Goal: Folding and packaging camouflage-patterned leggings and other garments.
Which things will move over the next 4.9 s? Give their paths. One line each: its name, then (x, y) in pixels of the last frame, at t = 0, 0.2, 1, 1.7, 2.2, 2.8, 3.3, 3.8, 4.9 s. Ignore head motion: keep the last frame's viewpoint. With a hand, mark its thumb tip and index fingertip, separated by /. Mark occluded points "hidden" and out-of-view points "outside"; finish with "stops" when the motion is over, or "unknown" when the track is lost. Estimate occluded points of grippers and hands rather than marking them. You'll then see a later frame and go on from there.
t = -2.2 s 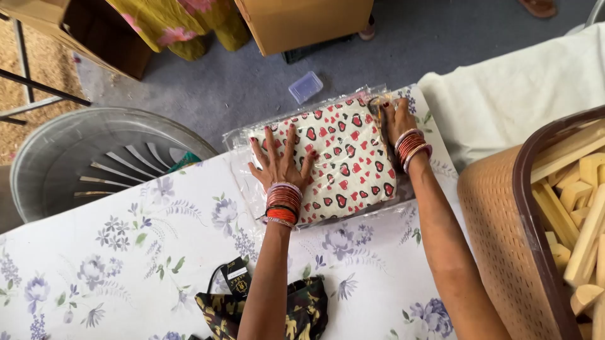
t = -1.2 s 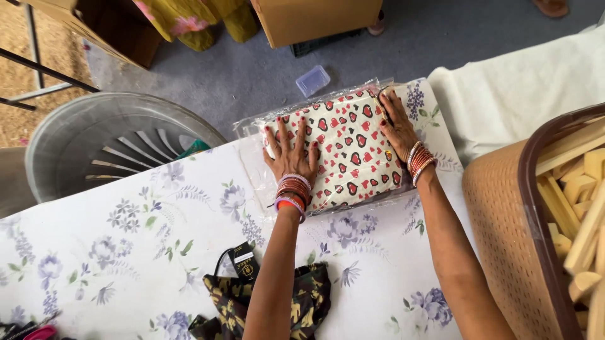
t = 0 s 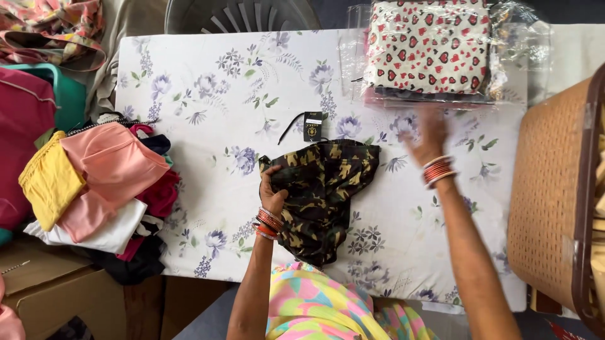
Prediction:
camouflage leggings: (317, 194) (315, 200) (302, 235) (353, 247) (438, 224) (334, 132) (319, 167) (316, 203) (307, 189)
left hand: (284, 193)/(278, 166) (286, 191)/(281, 180) (311, 219)/(312, 199) outside/(378, 327) unknown
right hand: (401, 134)/(418, 105) (360, 172)/(376, 145) (316, 239)/(346, 219) (328, 271)/(331, 268) (353, 241)/(370, 231) (451, 235)/(461, 234) (518, 192)/(517, 189) (493, 260)/(490, 247) (494, 216)/(511, 207)

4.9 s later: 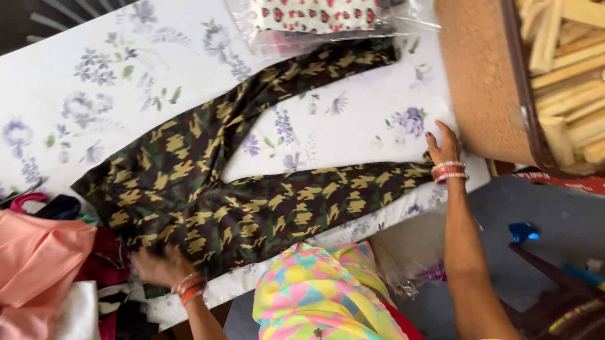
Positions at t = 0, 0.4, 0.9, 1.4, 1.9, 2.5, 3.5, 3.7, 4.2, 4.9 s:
camouflage leggings: (255, 208) (255, 218) (262, 222) (265, 214) (266, 209) (247, 224) (285, 221) (276, 223) (269, 224) (250, 233)
left hand: (167, 243)/(142, 247) (159, 276)/(132, 290) (197, 237)/(201, 224) (214, 195)/(212, 187) (183, 271)/(174, 290) (148, 305)/(131, 318) (246, 223)/(223, 208) (267, 232)/(246, 219) (190, 253)/(165, 253) (171, 247)/(147, 242)
right hand: (426, 136)/(436, 121) (429, 181)/(444, 150) (451, 157)/(460, 156) (455, 147)/(460, 140) (456, 168)/(466, 163) (456, 151)/(461, 151) (426, 174)/(440, 151) (416, 165)/(428, 140) (399, 165)/(417, 144) (434, 172)/(456, 155)

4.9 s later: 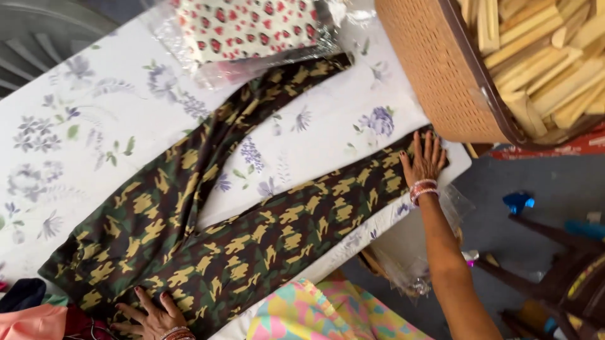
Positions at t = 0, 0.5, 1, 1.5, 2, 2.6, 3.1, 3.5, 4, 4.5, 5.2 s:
camouflage leggings: (236, 255) (239, 245) (239, 245) (256, 253) (245, 254) (267, 225) (275, 233) (281, 233) (291, 231) (283, 235) (283, 229)
left hand: (162, 288)/(137, 289) (262, 257)/(248, 239) (156, 294)/(141, 289) (98, 276)/(76, 252) (115, 302)/(101, 308) outside outside outside (198, 275)/(192, 262) (199, 229)/(195, 220) (195, 229)/(187, 221)
right hand: (402, 153)/(417, 132) (337, 203)/(335, 179) (398, 148)/(411, 127) (316, 89)/(301, 83) (311, 76)/(303, 66) (417, 145)/(410, 137) (426, 168)/(419, 160) (436, 167)/(429, 156) (405, 142)/(404, 129) (411, 136)/(410, 128) (419, 135)/(414, 126)

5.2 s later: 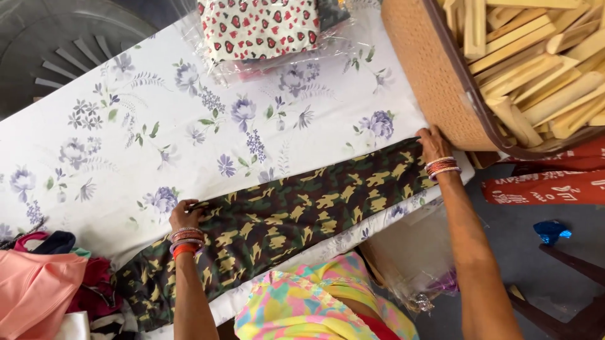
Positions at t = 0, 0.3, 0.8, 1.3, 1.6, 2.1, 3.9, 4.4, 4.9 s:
camouflage leggings: (279, 217) (283, 211) (283, 212) (279, 212) (265, 208) (273, 211) (285, 200) (278, 195) (278, 245)
left hand: (201, 209)/(195, 200) (210, 199)/(200, 193) (234, 214)/(213, 201) (235, 225)/(213, 215) (150, 271)/(125, 274) (165, 260)/(138, 262) unknown
right hand: (424, 140)/(419, 131) (428, 134)/(428, 124) (399, 154)/(413, 130) (386, 147)/(397, 125) (376, 146)/(392, 124) (366, 150)/(383, 127) (429, 152)/(442, 142) (437, 160)/(431, 142) (438, 141)/(446, 134)

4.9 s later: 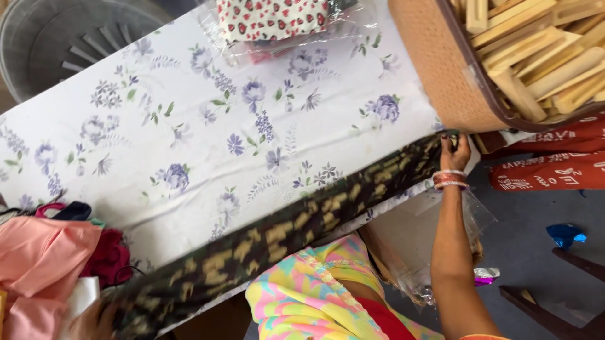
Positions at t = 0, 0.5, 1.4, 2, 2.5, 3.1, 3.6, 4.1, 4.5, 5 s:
camouflage leggings: (284, 236) (287, 193) (278, 193) (277, 192) (297, 181) (275, 191) (282, 200) (273, 202) (276, 202) (244, 157)
right hand: (443, 135)/(450, 128) (420, 109)/(430, 106) (354, 154)/(360, 141) (377, 118)/(392, 92) (325, 178)/(331, 150) (354, 148)/(370, 125) (386, 126)/(390, 105) (404, 121)/(396, 108) (408, 119)/(405, 112) (412, 101)/(413, 93)

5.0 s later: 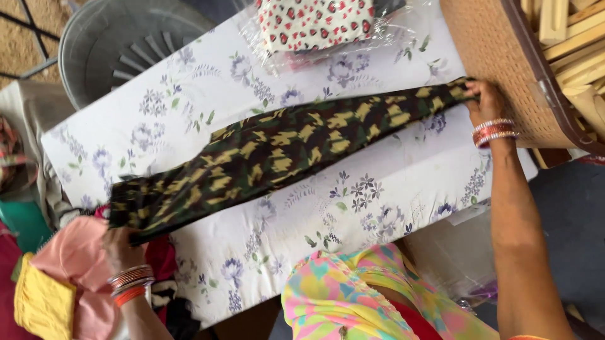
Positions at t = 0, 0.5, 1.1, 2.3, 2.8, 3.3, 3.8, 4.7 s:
camouflage leggings: (284, 151) (313, 189) (316, 192) (317, 195) (320, 199) (320, 197) (321, 195) (267, 217)
left hand: (133, 231)/(136, 232) (171, 289)/(174, 280) (217, 218)/(206, 211) (242, 216)/(241, 206) (284, 205)/(267, 186) (287, 203)/(269, 183) (297, 199)/(277, 178) (285, 193)/(282, 189)
right hand: (469, 100)/(471, 91) (466, 145)/(465, 135) (399, 161)/(393, 154) (310, 224)/(297, 207) (284, 209)/(275, 183) (404, 130)/(419, 107) (451, 130)/(477, 119) (295, 204)/(290, 185)

